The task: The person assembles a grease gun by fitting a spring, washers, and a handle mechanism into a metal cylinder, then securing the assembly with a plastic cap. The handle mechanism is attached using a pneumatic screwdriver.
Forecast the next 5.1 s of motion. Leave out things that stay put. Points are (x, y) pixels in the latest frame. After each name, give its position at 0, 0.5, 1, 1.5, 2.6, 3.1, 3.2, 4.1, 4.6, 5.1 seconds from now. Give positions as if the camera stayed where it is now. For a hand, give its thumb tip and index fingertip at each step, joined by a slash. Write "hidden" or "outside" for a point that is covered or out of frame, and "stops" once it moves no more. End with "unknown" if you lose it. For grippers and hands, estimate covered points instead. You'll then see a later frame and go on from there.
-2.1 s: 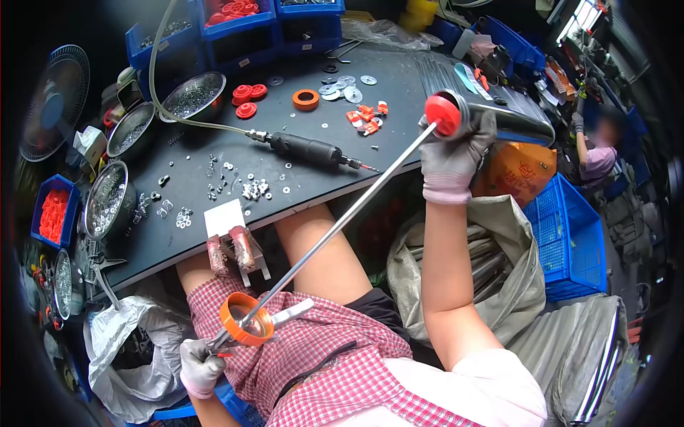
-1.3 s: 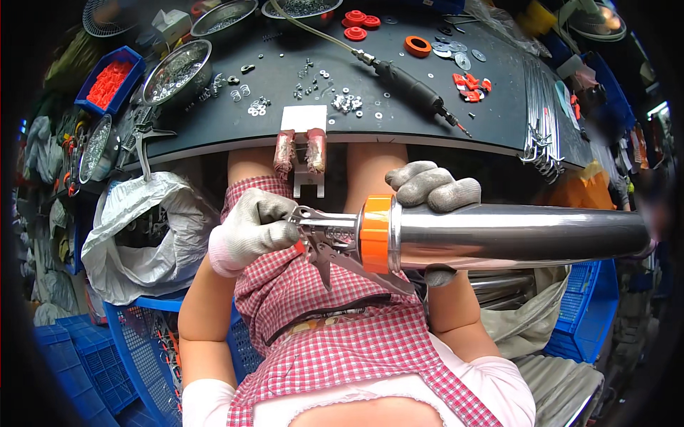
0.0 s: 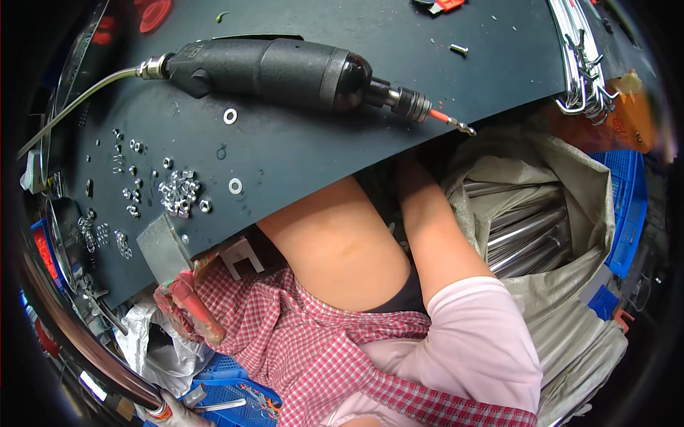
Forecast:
steel cylinder barrel: (77, 342) (307, 236) (307, 362) (346, 377) (337, 380) (354, 385) (360, 385) (296, 356) (250, 348) outside
plunger handle assembly with orange collar: (182, 406) (185, 366) (177, 360) (175, 357) (180, 353) (189, 361) (190, 360) (197, 352) (201, 346) outside
orange plastic end cap: hidden (517, 183) (523, 373) (542, 372) (551, 401) (554, 386) (550, 392) (549, 334) (518, 351) outside
left hand: (155, 391)/(134, 396) (188, 351)/(146, 339) (191, 346)/(155, 333) (201, 363)/(178, 324) (207, 357)/(181, 319) (215, 377)/(201, 328) (219, 375)/(204, 326) (223, 359)/(193, 318) (215, 349)/(179, 322) outside/(203, 424)
right hand: (408, 118)/(401, 111) (551, 187)/(493, 151) (485, 387)/(535, 351) (524, 372)/(540, 364) (509, 419)/(573, 372) (536, 406)/(567, 340) (532, 395)/(572, 357) (515, 361)/(516, 263) (494, 379)/(511, 294) outside

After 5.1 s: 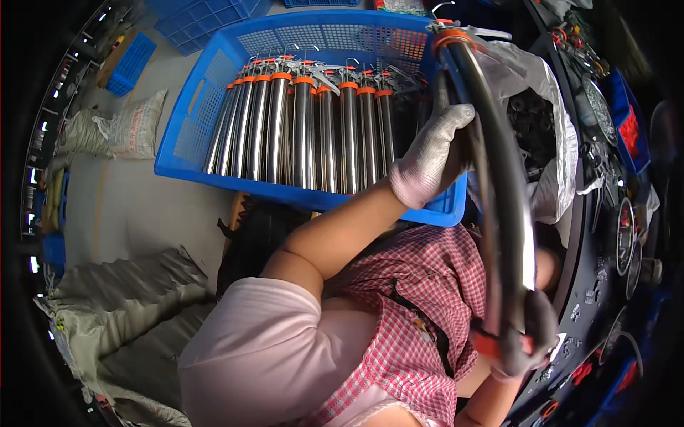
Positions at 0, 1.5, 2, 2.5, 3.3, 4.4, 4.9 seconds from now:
metal trigger handle mechanism: hidden hidden (536, 269) (540, 302) (601, 306) (554, 362) (567, 343)
small coil spring: (589, 280) (589, 280) (589, 280) (589, 280) (588, 336) (545, 373) (555, 348)
left hand: (473, 105)/(454, 62) (496, 145)/(502, 142) (547, 258)/(550, 241) (531, 301)/(549, 288) (587, 323)/(595, 305) (538, 362)/(547, 362) (554, 342)/(561, 343)
right hand: (491, 328)/(524, 312) (483, 349)/(504, 341) (507, 298)/(537, 289) (549, 316)/(548, 303) (582, 340)/(587, 338) (534, 382)/(541, 384) outside

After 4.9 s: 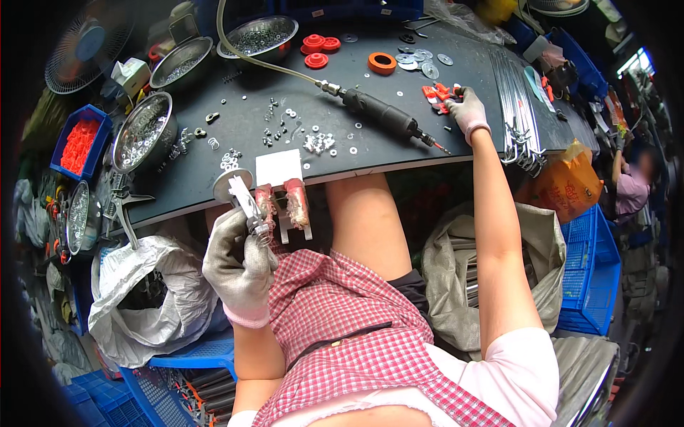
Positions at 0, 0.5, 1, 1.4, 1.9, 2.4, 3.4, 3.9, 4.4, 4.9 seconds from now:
metal trigger handle mechanism: (245, 201) (250, 178) (253, 192) (250, 204) (208, 279) (191, 279) (270, 217) (235, 226) (225, 226) (201, 220)
small coil spring: (258, 225) (267, 199) (273, 212) hidden hidden hidden hidden hidden hidden hidden
orange-tipped release tab: (457, 93) (478, 130) (232, 286) (210, 284) (195, 315) (174, 309) (303, 250) (255, 250) (241, 251) (220, 244)
small metal drive plate: (212, 117) (212, 117) (212, 117) (212, 117) (212, 117) (227, 120) hidden hidden hidden hidden
left hand: (251, 234)/(249, 215) (259, 217)/(256, 197) (262, 225)/(253, 203) (266, 256)/(257, 216) (243, 314)/(216, 287) (224, 307)/(193, 285) (292, 264)/(269, 218) (256, 264)/(224, 229) (245, 260)/(214, 226) (227, 253)/(191, 217)
right hand: (446, 102)/(461, 93) (479, 135)/(479, 129) (293, 237)/(285, 241) (277, 244)/(275, 237) (219, 112)/(216, 104) (237, 119)/(233, 112) (436, 154)/(447, 136) (500, 121)/(504, 121) (497, 119)/(511, 116) (511, 77)/(499, 82)

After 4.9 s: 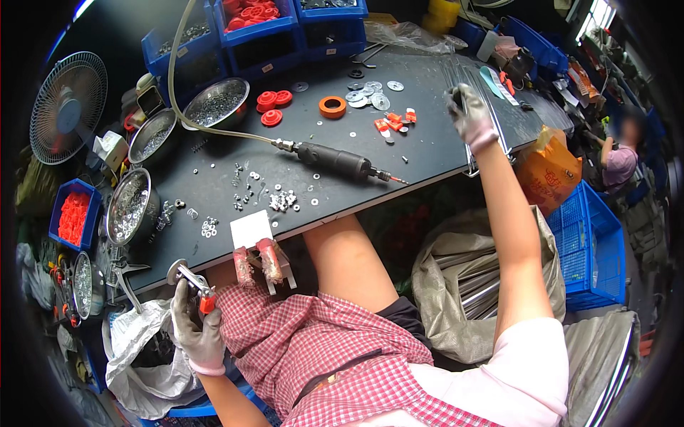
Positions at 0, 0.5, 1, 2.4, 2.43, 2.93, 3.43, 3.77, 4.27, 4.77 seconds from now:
metal trigger handle mechanism: (192, 282) (169, 221) (164, 233) (196, 258) (196, 258) (235, 268) (150, 257) (176, 267) (206, 277) (251, 260)
orange-tipped release tab: (207, 303) (195, 227) (188, 227) (223, 263) (224, 263) (268, 278) (199, 241) (210, 248) (223, 257) hidden
hooked steel plunger rod: (466, 128) (322, 134) (293, 231) (303, 275) (301, 274) (293, 276) (209, 213) (279, 320) (255, 287) (207, 253)
left hand: (219, 309)/(184, 280) (200, 240)/(182, 212) (196, 236)/(174, 214) (230, 273)/(202, 242) (232, 273)/(203, 242) (277, 289)/(247, 258) (214, 255)/(176, 213) (114, 232)/(80, 186) (152, 233)/(169, 198) (218, 247)/(217, 220)
right hand: (463, 85)/(453, 92) (412, 230)/(398, 201) (395, 268)/(368, 255) (345, 307)/(333, 287) (343, 306)/(335, 280) (312, 288)/(296, 274) (220, 232)/(215, 227) (121, 187)/(125, 209) (215, 250)/(204, 257) (402, 230)/(402, 228)

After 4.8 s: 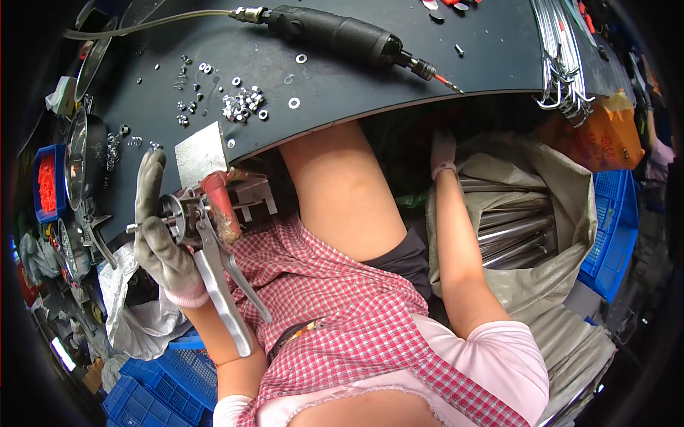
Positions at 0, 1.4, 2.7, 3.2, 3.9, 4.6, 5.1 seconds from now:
metal trigger handle mechanism: (198, 222) (223, 251) stops
orange plastic collar cap: hidden (563, 200) outside (243, 237) (305, 217) (209, 198) (218, 206)
black gasket ring: outside outside outside (202, 221) (225, 212) (216, 220) (188, 237)
left hand: (144, 224)/(154, 162) (169, 213)/(163, 169) (236, 226)/(229, 214) (254, 236)/(198, 180) (273, 212)/(221, 186) (264, 220)/(225, 183) (258, 216)/(209, 170)
right hand: (432, 135)/(432, 132) (581, 184)/(557, 167) outside (239, 209)/(211, 210) (268, 203)/(271, 154) (193, 169)/(205, 165) (219, 186)/(228, 153)

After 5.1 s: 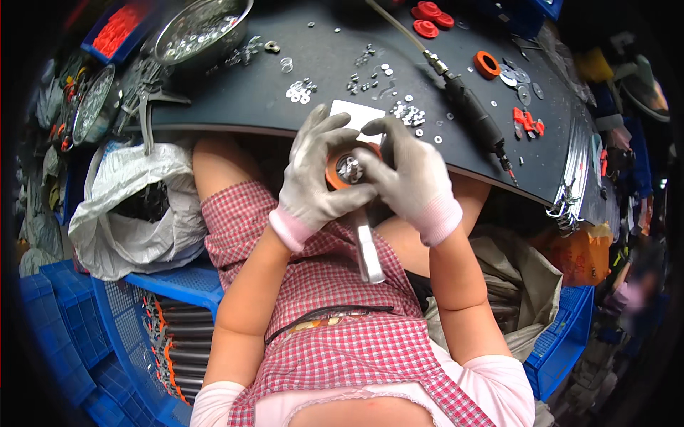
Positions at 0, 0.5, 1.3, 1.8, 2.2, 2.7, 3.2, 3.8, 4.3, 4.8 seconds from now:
orange plastic collar cap: (351, 168) (340, 184) (357, 175) (348, 172) (348, 172) (348, 172) (348, 172) (348, 172) (348, 172) hidden
round metal disc washer: hidden (515, 98) (348, 174) (348, 174) (348, 174) (348, 174) (348, 174) (348, 174) (348, 174) hidden
black pneumatic screwdriver: (474, 113) (474, 113) (467, 104) (468, 108) (519, 190) (572, 212) (544, 224) (537, 219) (531, 219) (595, 272)
left hand: (370, 194)/(350, 136) (368, 209)/(334, 154) (383, 214)/(351, 143) (368, 114)/(346, 66) (362, 76)/(358, 66) (348, 54)/(345, 49) (358, 76)/(363, 72) (367, 78)/(366, 70) (357, 73)/(361, 69) (469, 167)/(460, 154)
right hand: (363, 153)/(377, 135) (519, 97)/(526, 95) (449, 108)/(470, 81) (463, 123)/(475, 104) (546, 187)/(523, 150) (607, 239)/(605, 173) (562, 240)/(564, 178) (553, 226)/(551, 175) (543, 227)/(544, 178) (625, 323)/(641, 264)

